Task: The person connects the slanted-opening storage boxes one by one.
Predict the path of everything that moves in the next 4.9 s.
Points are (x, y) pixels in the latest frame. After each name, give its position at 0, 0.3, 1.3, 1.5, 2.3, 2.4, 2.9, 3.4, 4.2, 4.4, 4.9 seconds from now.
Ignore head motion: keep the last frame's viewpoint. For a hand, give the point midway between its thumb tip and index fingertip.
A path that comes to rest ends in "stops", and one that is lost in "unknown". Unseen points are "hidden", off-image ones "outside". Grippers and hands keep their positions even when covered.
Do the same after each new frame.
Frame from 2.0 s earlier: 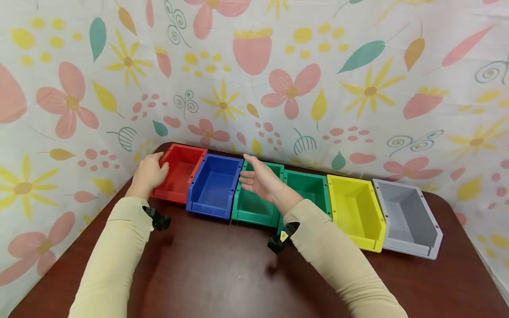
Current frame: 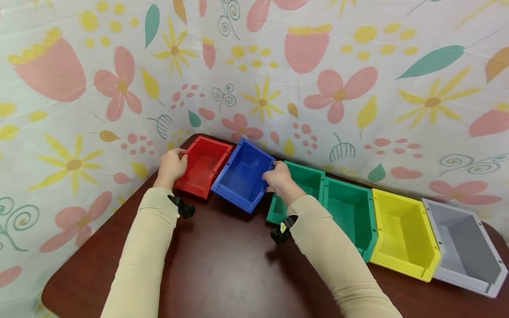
right hand: (277, 168) (278, 167) (282, 159) (282, 157) (282, 156) (281, 154) (282, 151) (284, 158) (281, 158) (285, 161) (286, 161)

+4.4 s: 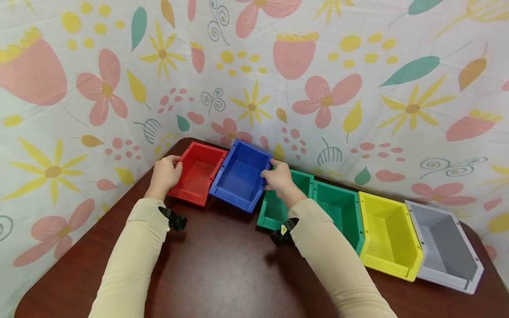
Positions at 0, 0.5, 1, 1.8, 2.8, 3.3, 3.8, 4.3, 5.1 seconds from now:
right hand: (275, 165) (275, 165) (275, 163) (271, 158) (234, 159) unknown

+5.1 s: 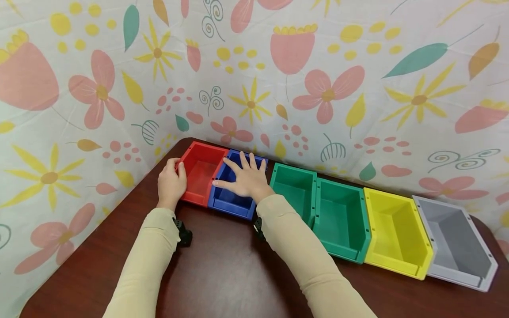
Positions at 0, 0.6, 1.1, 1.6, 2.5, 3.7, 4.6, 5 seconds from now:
red storage bin: (199, 173) (199, 173) (200, 173) (202, 174) (187, 171) stops
green storage bin: (292, 194) (292, 194) (292, 194) (292, 194) (292, 194) (292, 194) (281, 199) (279, 199)
left hand: (188, 161) (188, 161) (188, 161) (188, 162) (186, 158) (226, 164) (221, 162) (220, 162)

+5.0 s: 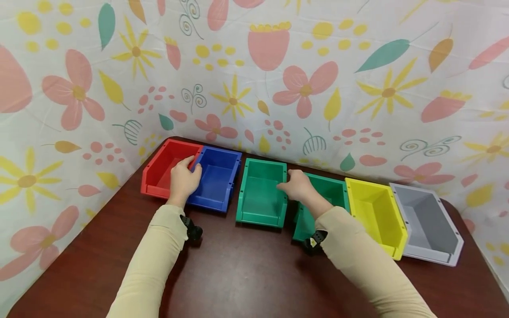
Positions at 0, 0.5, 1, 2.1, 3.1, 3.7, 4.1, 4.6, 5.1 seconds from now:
green storage bin: (262, 193) (260, 187) (260, 183) (255, 176) (255, 179) (255, 179) (256, 179) (256, 179) (254, 185)
right hand: (292, 177) (292, 175) (292, 173) (287, 157) (248, 157) unknown

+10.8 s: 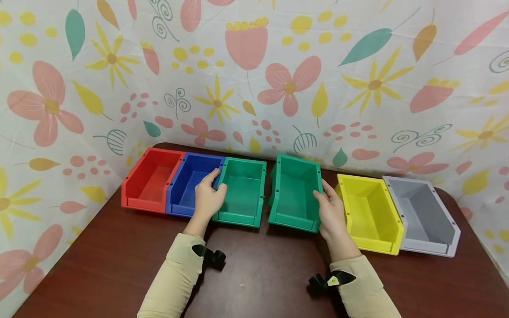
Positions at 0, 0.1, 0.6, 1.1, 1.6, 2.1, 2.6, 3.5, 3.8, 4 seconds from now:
right hand: (328, 184) (328, 183) (329, 182) (331, 181) (329, 179) (329, 169) (288, 173) (283, 173) unknown

